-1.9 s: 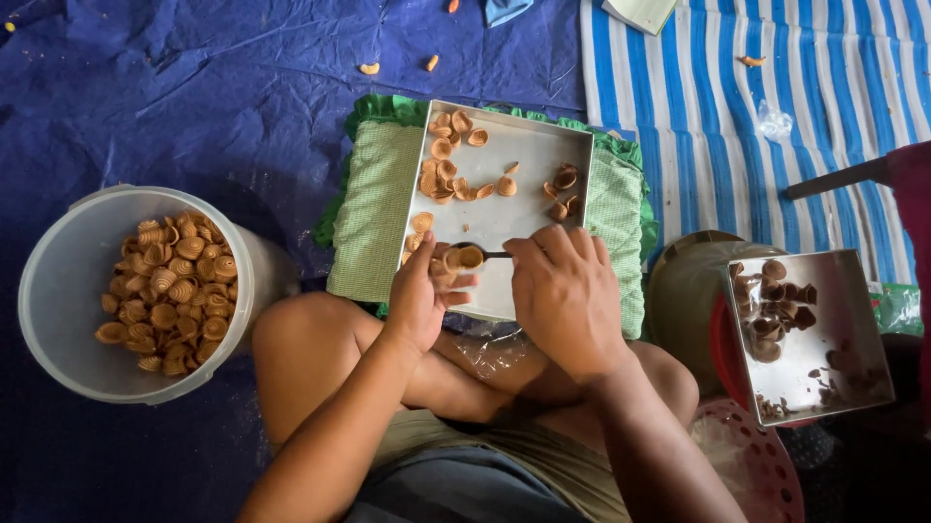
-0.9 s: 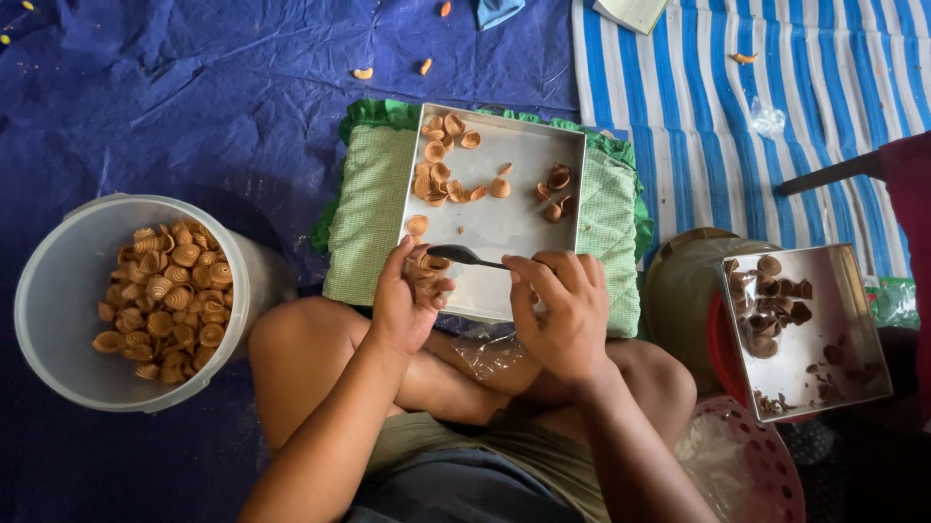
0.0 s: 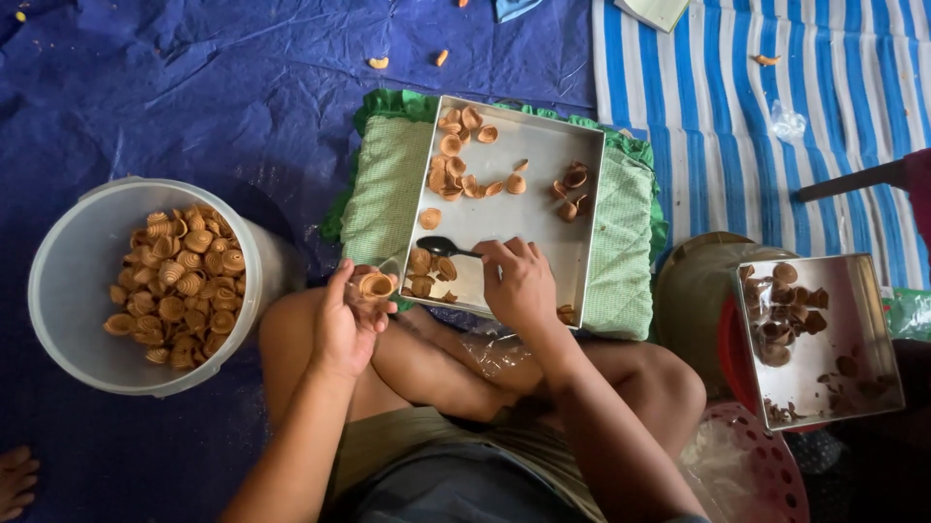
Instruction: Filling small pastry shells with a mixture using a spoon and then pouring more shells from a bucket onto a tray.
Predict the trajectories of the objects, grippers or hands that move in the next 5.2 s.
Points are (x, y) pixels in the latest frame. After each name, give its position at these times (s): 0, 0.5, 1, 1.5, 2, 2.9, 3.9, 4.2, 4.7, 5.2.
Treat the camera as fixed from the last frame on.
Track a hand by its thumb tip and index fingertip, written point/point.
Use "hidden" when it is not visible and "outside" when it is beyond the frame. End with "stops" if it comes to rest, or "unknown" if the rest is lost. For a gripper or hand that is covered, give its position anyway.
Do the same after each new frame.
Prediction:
metal spoon: (460, 251) (472, 270) (459, 288) (456, 289) (476, 283) (529, 268) (506, 266) (499, 262) (528, 243) (559, 249)
small clear plastic bag of pastry shells: (372, 289) (377, 292) (379, 302) (388, 303) (394, 294) (429, 275) (468, 286) (481, 288) (477, 278) (472, 281)
left hand: (342, 262)/(369, 272) (347, 265)/(372, 274) (354, 273)/(376, 284) (362, 273)/(382, 286) (372, 259)/(396, 270) (402, 240)/(424, 253) (454, 244)/(470, 262) (466, 251)/(476, 261) (468, 251)/(473, 255) (458, 249)/(470, 251)
right hand: (489, 260)/(477, 254) (501, 272)/(490, 271) (486, 288)/(476, 288) (478, 295)/(468, 291) (499, 291)/(488, 281) (563, 274)/(553, 263) (504, 285)/(516, 265) (493, 282)/(497, 282) (495, 271)/(511, 269) (528, 256)/(551, 242)

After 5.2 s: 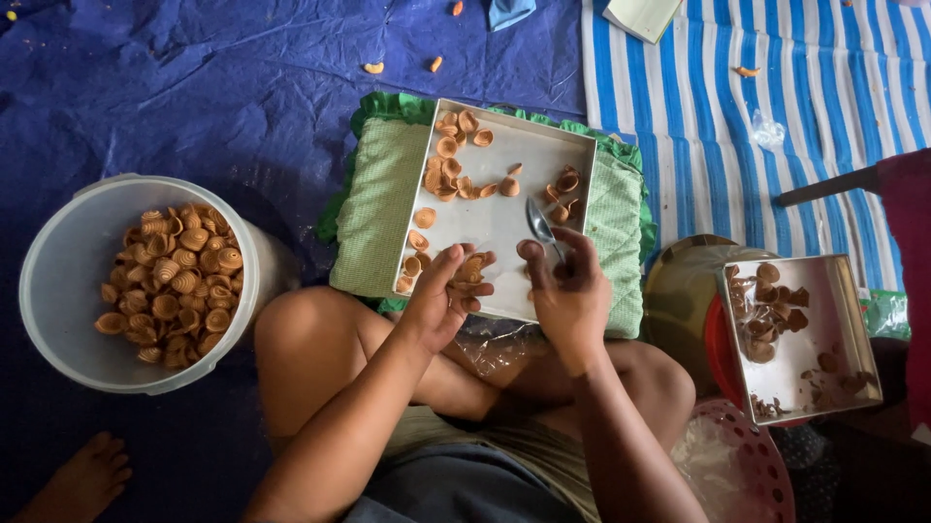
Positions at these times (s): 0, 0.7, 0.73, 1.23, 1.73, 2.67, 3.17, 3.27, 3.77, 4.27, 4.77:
metal spoon: (553, 244) (530, 255) (533, 257) (636, 258) (738, 258) (827, 237) (856, 230) (857, 224) (775, 328) (692, 434) (685, 433)
small clear plastic bag of pastry shells: (467, 278) (469, 277) (469, 277) (528, 280) (699, 295) (803, 274) (834, 268) stops
left hand: (453, 246)/(465, 249) (490, 270)/(480, 255) (493, 272)/(483, 257) (518, 270)/(511, 259) (578, 341)/(578, 296) (283, 282)/(281, 269) (296, 283)/(292, 270) (297, 280)/(293, 267) (300, 282)/(294, 271) (321, 288)/(317, 274) (332, 302)/(327, 288)
right hand: (523, 251)/(545, 238) (512, 274)/(516, 275) (518, 273)/(521, 275) (553, 278)/(552, 282) (714, 287)/(706, 276) unknown

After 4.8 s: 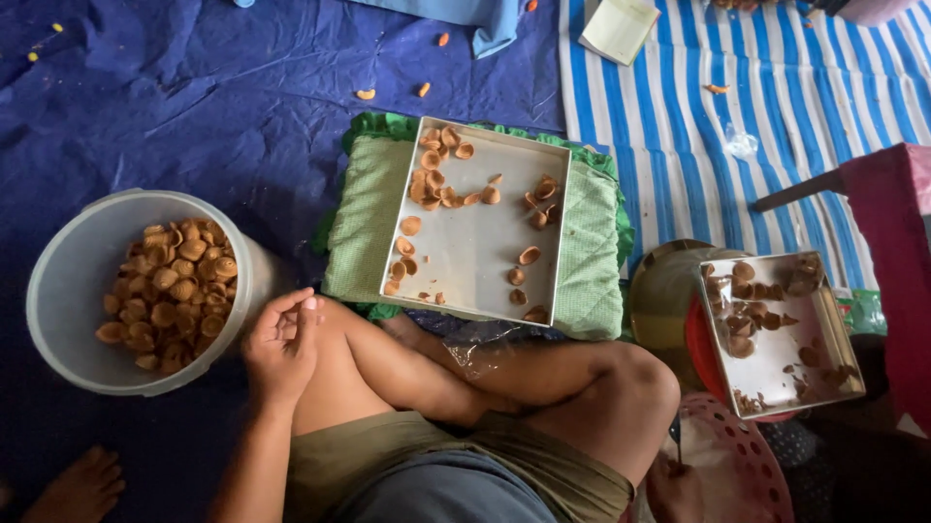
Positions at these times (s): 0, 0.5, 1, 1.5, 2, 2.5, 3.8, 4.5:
metal spoon: (676, 440) (689, 447) (670, 438) (679, 432) (698, 409) (741, 359) (674, 387) (599, 341)
small clear plastic bag of pastry shells: hidden hidden hidden hidden hidden (629, 341) (496, 318) (523, 342)
left hand: (313, 309)/(309, 297) (318, 313)/(313, 300) (307, 311)/(311, 298) (316, 308)/(320, 298) (322, 308)/(324, 297) (540, 341)/(541, 295) (529, 354)/(529, 349) (520, 387)/(528, 370)
right hand: (650, 453)/(657, 487) (682, 477)/(687, 488) (651, 448)/(672, 452) (665, 453)/(682, 453) unknown

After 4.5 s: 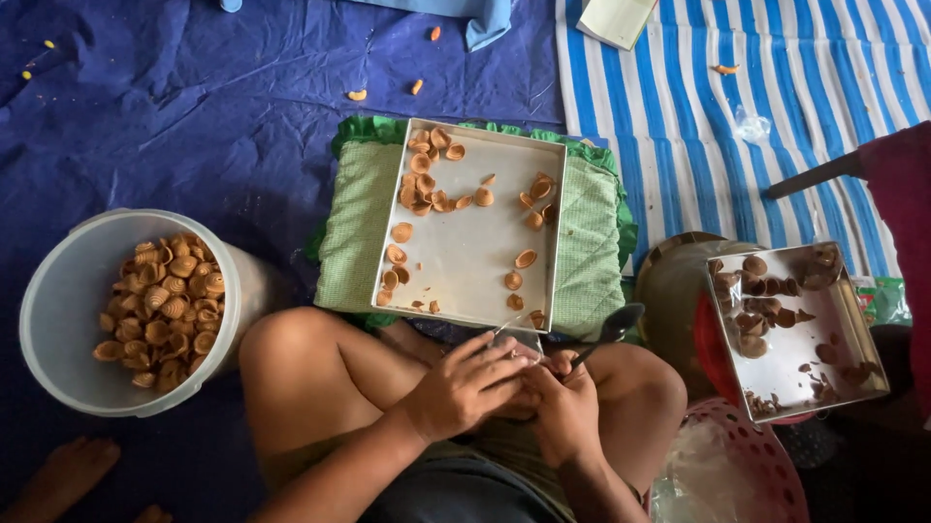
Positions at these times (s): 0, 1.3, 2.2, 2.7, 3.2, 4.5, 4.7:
metal spoon: (598, 343) (552, 333) (516, 215) (422, 273) (443, 283) (456, 274) (441, 248)
small clear plastic bag of pastry shells: (519, 346) (521, 372) (333, 296) (341, 303) (348, 284) (435, 283) (405, 277)
left hand: (515, 394)/(523, 376) (519, 370)/(515, 368) (334, 275)/(347, 285) (354, 283)/(361, 297) (363, 262)/(374, 281) (421, 250)/(445, 267) (380, 244)/(409, 256)
right hand: (536, 371)/(561, 372) (501, 377)/(537, 369) (524, 255)/(527, 222) (455, 284)/(435, 275) (470, 291)/(454, 283) (486, 274)/(471, 271) (479, 256)/(457, 246)

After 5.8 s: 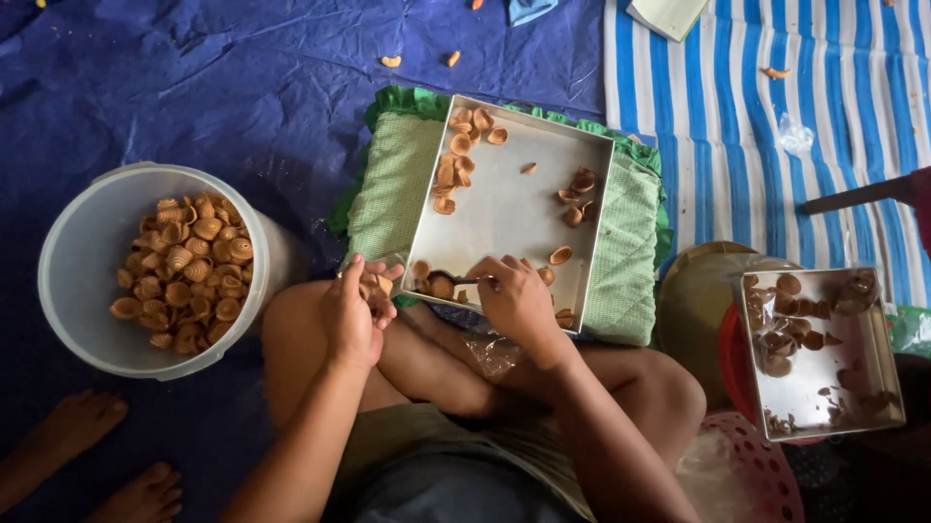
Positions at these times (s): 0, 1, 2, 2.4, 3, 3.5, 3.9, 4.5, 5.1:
metal spoon: (463, 280) (485, 252) (483, 276) (477, 290) (510, 258) (523, 248) (554, 249) (495, 301) (521, 286)
small clear plastic bag of pastry shells: (374, 289) (450, 270) (373, 271) (390, 273) (418, 277) (453, 272) (466, 278) (489, 288) (486, 304)
left hand: (355, 256)/(377, 269) (425, 235)/(451, 260) (342, 246)/(377, 246) (365, 245)/(395, 250) (397, 247)/(426, 255) (433, 237)/(459, 257) (444, 244)/(476, 258) (479, 260)/(502, 273) (481, 268)/(506, 282)
right hand: (482, 282)/(472, 280) (522, 261)/(498, 250) (506, 278)/(496, 274) (501, 297)/(490, 291) (541, 268)/(527, 257) (544, 265)/(540, 253) (535, 274)/(560, 253) (507, 303)/(510, 291) (518, 299)/(515, 300)

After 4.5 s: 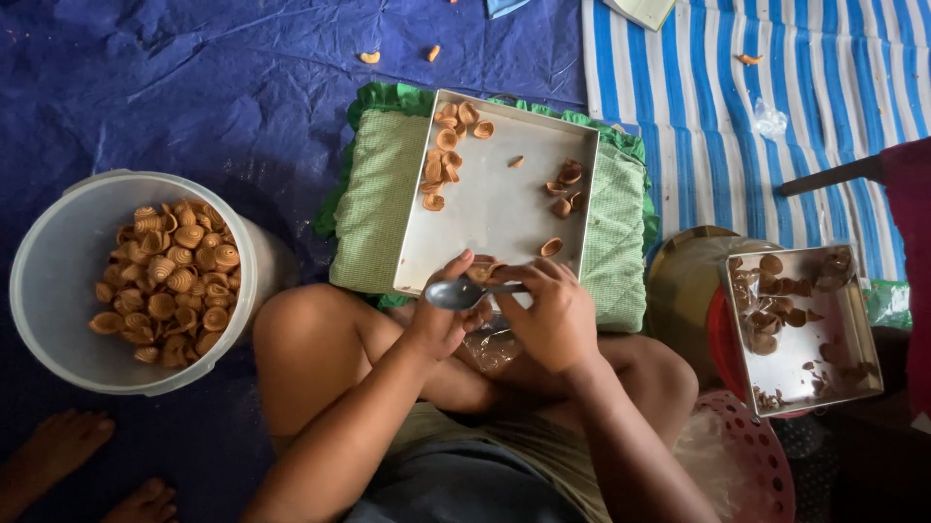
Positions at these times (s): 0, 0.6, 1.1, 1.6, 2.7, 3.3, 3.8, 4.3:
metal spoon: (484, 289) (510, 273) (517, 264) (491, 212) (489, 239) (507, 242) (551, 268) (757, 303)
small clear plastic bag of pastry shells: (477, 276) (475, 292) (476, 302) (408, 287) (394, 277) (444, 270) (504, 290) (741, 315)
left hand: (467, 249)/(490, 261) (468, 256)/(495, 270) (477, 263)/(490, 286) (388, 261)/(419, 261) (360, 247)/(400, 242) (417, 236)/(459, 239) (493, 259)/(513, 269) (540, 338)/(549, 323)
right hand: (496, 291)/(499, 279) (507, 287)/(504, 287) (489, 286)/(499, 284) (511, 223)/(506, 214) (518, 254)/(508, 243) (506, 261)/(517, 241) (527, 285)/(540, 294) (759, 329)/(773, 320)

